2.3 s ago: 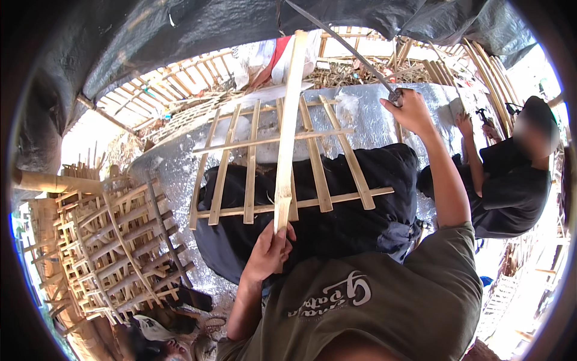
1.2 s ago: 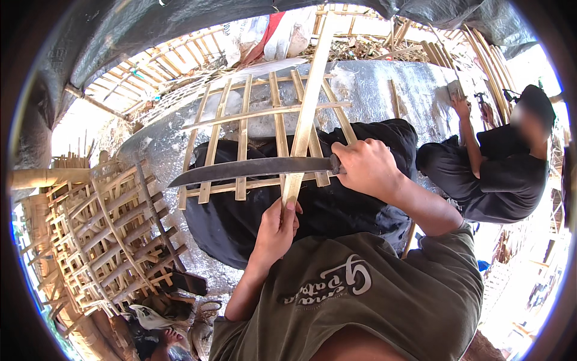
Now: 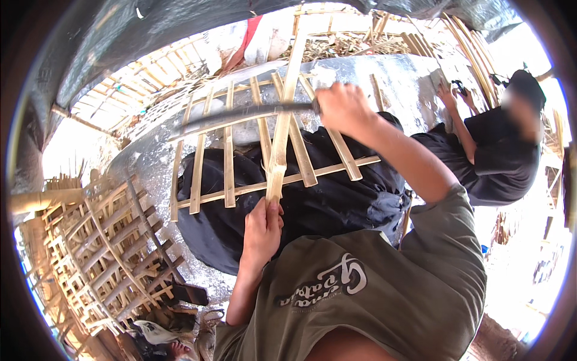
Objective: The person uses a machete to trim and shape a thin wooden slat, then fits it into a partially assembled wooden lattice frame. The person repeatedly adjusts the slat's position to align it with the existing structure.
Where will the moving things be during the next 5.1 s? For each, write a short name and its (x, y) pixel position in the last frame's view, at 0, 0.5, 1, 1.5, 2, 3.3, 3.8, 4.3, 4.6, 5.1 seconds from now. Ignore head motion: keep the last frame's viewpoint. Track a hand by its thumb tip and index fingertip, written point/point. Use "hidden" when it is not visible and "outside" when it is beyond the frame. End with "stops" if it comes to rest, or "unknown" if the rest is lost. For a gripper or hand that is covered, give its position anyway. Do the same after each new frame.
machete: (260, 111) (258, 138) (269, 96) (281, 67) (318, 36) (273, 70) (305, 34) (384, 26) (364, 16) (296, 50)
thin bamboo slat: (284, 117) (281, 110) (289, 115) (299, 119) (310, 126) (288, 113) (297, 125) (287, 116) (277, 107) (296, 110)
left hand: (275, 199)/(280, 214) (272, 199)/(273, 209) (269, 207)/(267, 215) (275, 211)/(275, 222) (277, 215)/(277, 226) (262, 214)/(259, 223) (269, 219)/(266, 229) (260, 200)/(256, 205) (253, 195)/(252, 203) (261, 200)/(259, 210)
right hand: (330, 109)/(326, 101) (330, 128)/(328, 120) (344, 98)/(342, 91) (354, 80)/(354, 73) (385, 62)/(382, 55) (352, 82)/(351, 74) (374, 60)/(371, 52) (405, 55)/(412, 48) (395, 56)/(401, 56) (360, 75)/(362, 69)

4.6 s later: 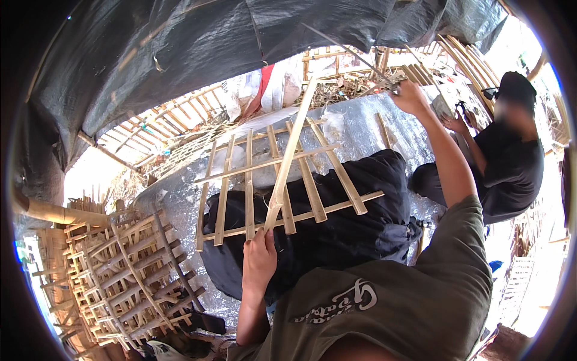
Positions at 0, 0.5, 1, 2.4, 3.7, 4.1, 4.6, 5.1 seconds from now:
machete: (361, 60) (304, 101) (342, 80) (274, 157) (281, 94) (332, 59) (310, 114) (295, 107)
thin bamboo slat: (289, 153) (306, 156) (292, 158) (310, 147) (287, 144) (270, 144) (292, 145) (298, 158)
left hand: (271, 231)/(270, 237) (278, 234)/(276, 244) (277, 231)/(282, 248) (302, 234)/(293, 232) (281, 235)/(277, 235) (268, 230)/(272, 237) (271, 226)/(283, 238) (290, 247)/(286, 252)
right hand: (392, 94)/(398, 92) (361, 118)/(363, 111) (367, 121)/(377, 123) (343, 150)/(339, 146) (340, 114)/(335, 104) (356, 95)/(365, 95) (327, 128)/(334, 125) (347, 121)/(343, 115)

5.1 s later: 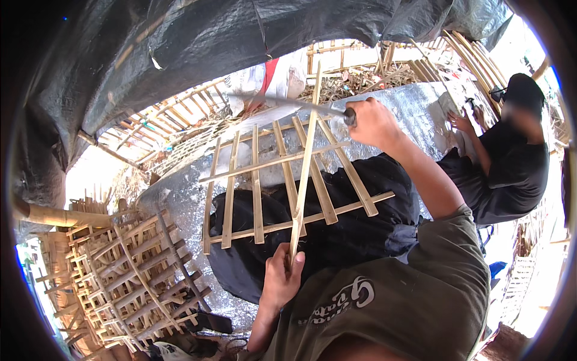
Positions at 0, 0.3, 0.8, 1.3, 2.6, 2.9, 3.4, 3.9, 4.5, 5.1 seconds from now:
machete: (302, 105) (304, 86) (296, 84) (353, 54) (323, 54) (312, 57) (303, 73) (351, 27) (341, 95) (300, 109)
thin bamboo slat: (307, 158) (309, 156) (307, 161) (299, 142) (312, 153) (314, 153) (317, 154) (263, 121) (307, 140) (325, 156)
left hand: (301, 251)/(296, 255) (299, 249)/(290, 249) (302, 244)/(293, 242) (293, 234)/(289, 230) (301, 245)/(290, 233) (300, 246)/(294, 235) (303, 254)/(298, 241) (283, 240)/(279, 237) (298, 238)/(300, 242) (307, 255)/(306, 256)
right hand: (356, 119)/(352, 113) (361, 112)/(357, 101) (357, 102)/(351, 91) (383, 89)/(388, 83) (380, 94)/(377, 84) (374, 87)/(372, 77) (377, 90)/(373, 81) (391, 78)/(396, 68) (358, 113)/(368, 109) (373, 124)/(371, 114)

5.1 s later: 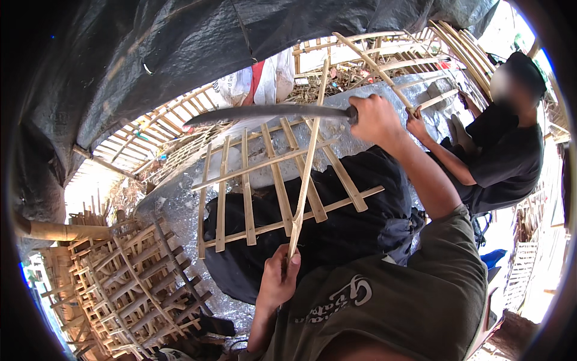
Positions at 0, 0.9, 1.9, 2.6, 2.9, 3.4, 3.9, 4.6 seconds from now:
machete: (284, 110) (320, 77) (345, 30) (343, 31) (340, 34) (345, 34) (334, 45) (348, 43)
thin bamboo slat: (310, 155) (322, 166) (303, 154) (316, 159) (314, 159) (315, 161) (315, 166) (316, 171)
left hand: (298, 254)/(298, 255) (300, 260)/(297, 249) (293, 243)/(293, 238) (293, 247)/(290, 238) (291, 245)/(288, 236) (290, 247)/(284, 238) (291, 248)/(284, 238) (284, 250)/(280, 245)
right hand: (357, 120)/(355, 110) (374, 96)/(373, 88) (351, 83)/(356, 83) (339, 65)/(349, 73) (338, 67)/(344, 76) (344, 72)/(353, 80) (339, 86)/(348, 89) (348, 88)/(357, 87)

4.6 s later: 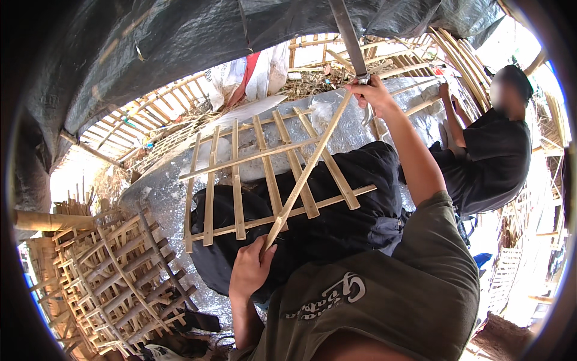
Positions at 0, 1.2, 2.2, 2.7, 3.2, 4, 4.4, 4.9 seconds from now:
machete: (351, 41) (286, 36) (306, 39) (285, 21) (303, 48) (366, 87) (348, 90) (282, 85)
thin bamboo slat: (309, 167) (259, 167) (267, 182) (255, 176) (256, 177) (264, 153) (261, 130) (248, 97)
left hand: (274, 246)/(270, 240) (238, 248)/(230, 244) (240, 255)/(231, 250) (237, 253)/(228, 250) (240, 253)/(231, 251) (273, 232)/(266, 223) (261, 200)/(263, 187) (250, 156)/(255, 147)
right hand: (346, 86)/(354, 85) (291, 73)/(301, 80) (315, 81)/(321, 76) (293, 39)/(307, 38) (310, 73)/(331, 74) (377, 155)/(388, 160) (357, 160)/(364, 167) (297, 143)/(317, 144)

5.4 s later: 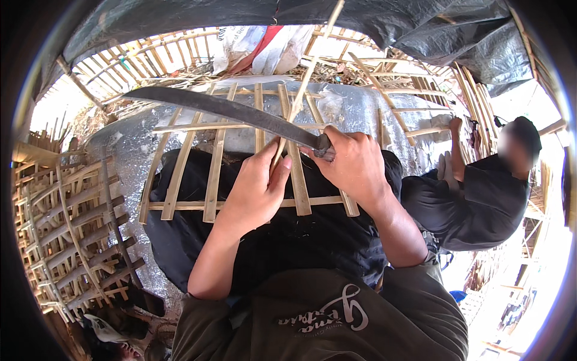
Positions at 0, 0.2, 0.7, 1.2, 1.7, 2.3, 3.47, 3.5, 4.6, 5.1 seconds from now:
machete: (243, 113) (246, 120) (242, 136) (254, 148) (249, 142) (260, 132) (274, 135) (274, 132) (292, 119) (341, 70)
thin bamboo slat: (306, 81) (323, 89) (320, 96) (326, 100) (319, 96) (325, 102) (347, 117) (347, 116) (354, 118) (347, 114)
left hand: (288, 161)/(288, 138) (295, 171)/(295, 167) (292, 172)/(291, 172) (294, 176)/(295, 174) (293, 169)/(296, 167) (293, 177)/(298, 165) (307, 190)/(312, 178) (306, 191)/(311, 178) (309, 192)/(314, 168) (307, 191)/(314, 168)
right hand: (311, 152)/(330, 141) (333, 151)/(339, 141) (329, 167)/(335, 153) (335, 168)/(338, 157) (338, 152)/(342, 141) (343, 151)/(344, 136) (368, 149)/(368, 139) (364, 153)/(366, 141) (377, 147)/(375, 136) (399, 122)/(397, 113)

